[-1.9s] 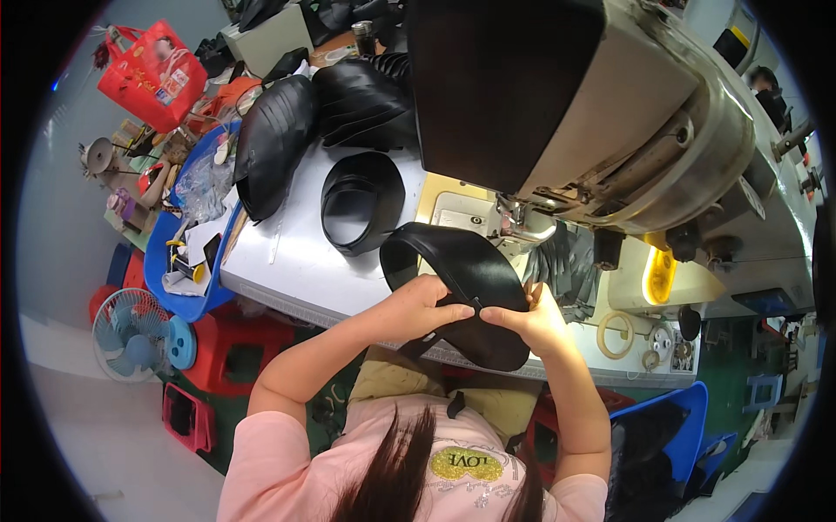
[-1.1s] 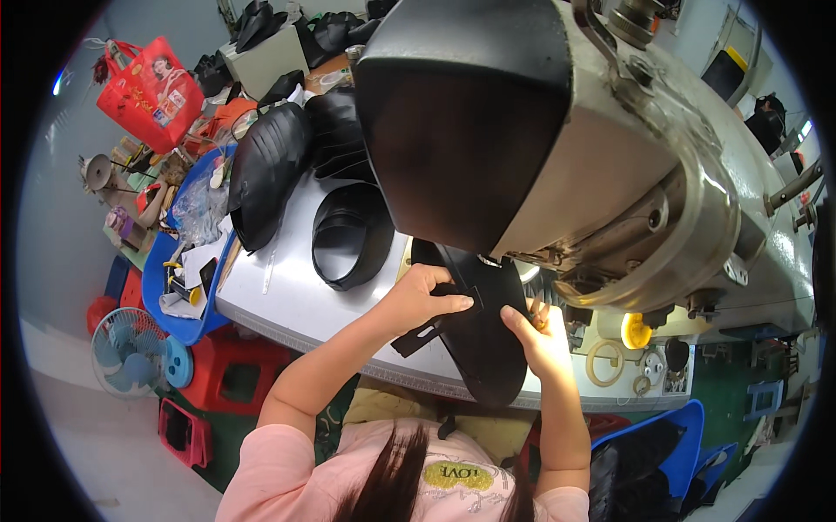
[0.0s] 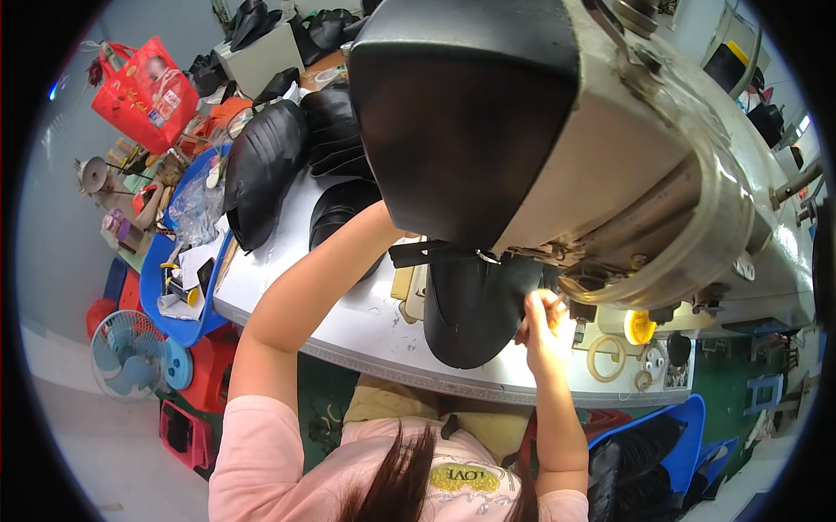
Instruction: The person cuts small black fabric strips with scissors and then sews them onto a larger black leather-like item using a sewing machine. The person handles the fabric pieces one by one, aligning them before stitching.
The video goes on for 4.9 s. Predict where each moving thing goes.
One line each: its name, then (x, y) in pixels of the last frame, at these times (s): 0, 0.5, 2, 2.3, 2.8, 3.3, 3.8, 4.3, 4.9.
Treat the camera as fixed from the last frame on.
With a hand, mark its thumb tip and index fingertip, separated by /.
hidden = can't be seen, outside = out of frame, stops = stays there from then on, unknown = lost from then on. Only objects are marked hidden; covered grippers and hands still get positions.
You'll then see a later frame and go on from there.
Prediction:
black leather shoe upper: (473, 311) (471, 311) hidden (473, 324) (473, 323) (476, 315) (428, 306) (419, 319) (459, 322)
black fabric strip: (431, 253) (424, 252) hidden (434, 267) (434, 267) (433, 259) hidden hidden (435, 359)

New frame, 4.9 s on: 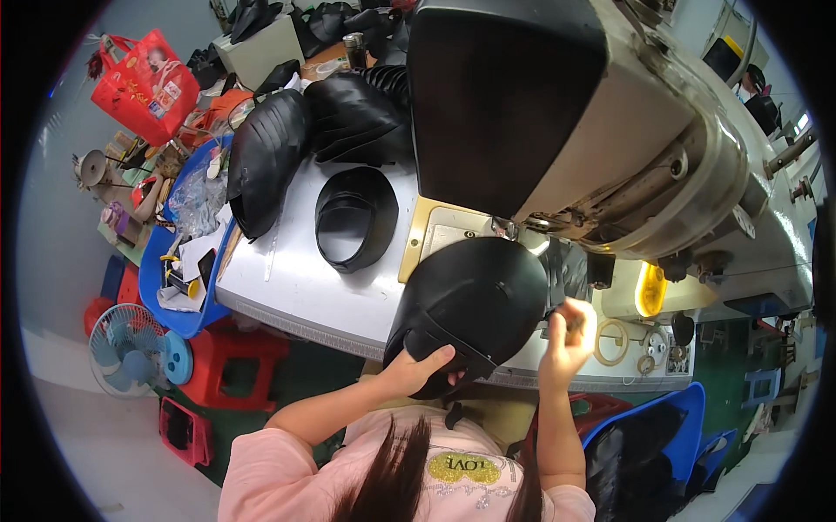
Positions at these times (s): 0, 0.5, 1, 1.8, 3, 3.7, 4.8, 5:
black leather shoe upper: (470, 303) (449, 298) (450, 296) (454, 306) (448, 306) (460, 306) (504, 287) (506, 287)
black fabric strip: (447, 339) (434, 339) (433, 339) (435, 340) (427, 341) (435, 343) hidden hidden
small thread scissors: (503, 346) (506, 358) (507, 345) (525, 339) (520, 341) (527, 341) (556, 281) (556, 277)
left hand: (452, 347)/(462, 351) (443, 343)/(456, 338) (450, 347)/(451, 334) (449, 349)/(444, 324) (453, 342)/(448, 333) (461, 352)/(461, 358) (478, 266)/(491, 261) (480, 255)/(493, 249)
right hand: (550, 318)/(557, 310) (478, 352)/(482, 360) (472, 353)/(491, 314) (471, 355)/(481, 320) (470, 351)/(479, 319) (484, 355)/(485, 319) (521, 286)/(527, 282) (523, 279)/(547, 280)

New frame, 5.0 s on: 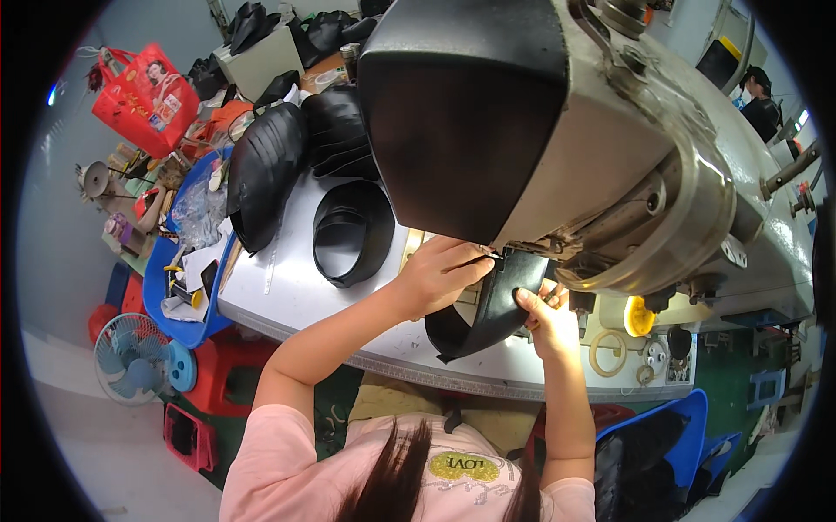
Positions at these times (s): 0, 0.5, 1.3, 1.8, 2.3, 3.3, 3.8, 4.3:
black leather shoe upper: (499, 303) (499, 302) (497, 293) (499, 295) (505, 296) (504, 300) (503, 297) (409, 338)
small thread scissors: (550, 292) (552, 289) hidden hidden hidden hidden hidden (474, 332)
left hand: (473, 271)/(486, 266) (477, 267)/(485, 262) (478, 246)/(480, 252) (477, 248)/(484, 247) (479, 247)/(487, 246) (482, 264)/(486, 262) (477, 254)/(485, 252) (404, 311)/(405, 297)
right hand: (517, 294)/(541, 295) (521, 287)/(546, 295) (812, 323)/(810, 321) (788, 329)/(788, 322) (694, 356)/(694, 341) (805, 315)/(801, 316) (770, 362)/(770, 355) (469, 341)/(483, 321)

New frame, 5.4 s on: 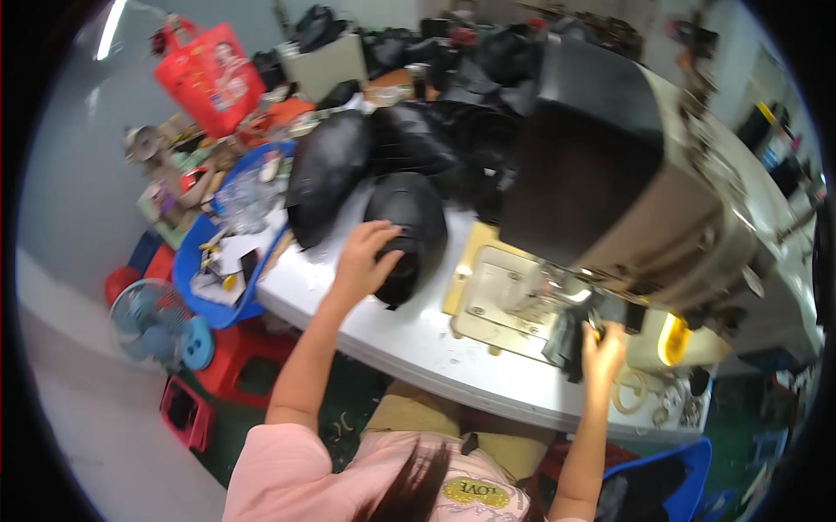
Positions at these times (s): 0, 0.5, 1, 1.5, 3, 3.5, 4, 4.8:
black leather shoe upper: (405, 228) (398, 259) (391, 246) stops
black fabric strip: (408, 235) (380, 262) (372, 243) stops
small thread scissors: (596, 324) (595, 322) (615, 336) (633, 361) (527, 383) (524, 386) (582, 378) (569, 350)
black leather shoe upper: hidden (323, 173) (323, 173) (289, 204) (500, 336) (501, 339) (492, 335) (508, 317)
black fabric strip: hidden hidden hidden (607, 379) (500, 396) (494, 404) (487, 386) (495, 342)
left hand: (398, 258)/(397, 235) (399, 313)/(388, 303) (273, 208)/(283, 211) (261, 219)/(268, 211) (502, 359)/(508, 363) (507, 364)/(510, 365) (507, 369)/(503, 371) (511, 352)/(507, 343)
right hand: (587, 326)/(601, 327) (588, 332)/(599, 326) (605, 338)/(609, 339) (616, 361)/(622, 354) (502, 378)/(502, 393) (500, 379)/(508, 400) (557, 372)/(569, 360) (524, 358)/(524, 347)

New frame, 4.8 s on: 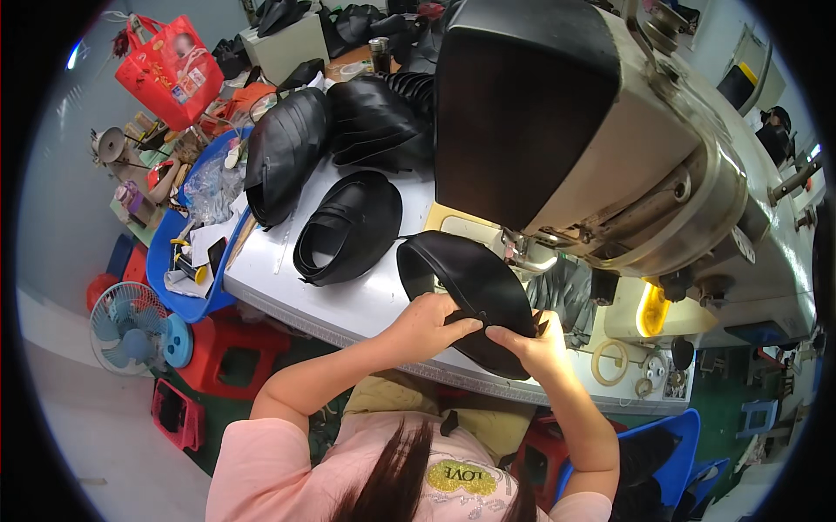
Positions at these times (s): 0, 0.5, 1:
small thread scissors: (538, 322) (542, 304) (561, 291)
black leather shoe upper: (473, 290) (482, 299) (482, 321)
black fabric strip: (459, 317) (461, 286) (458, 262)
left hand: (476, 326)/(472, 317) (477, 300)/(473, 293) (507, 262)/(514, 237)
right hand: (490, 332)/(490, 320) (494, 307)/(506, 287) (535, 276)/(544, 274)

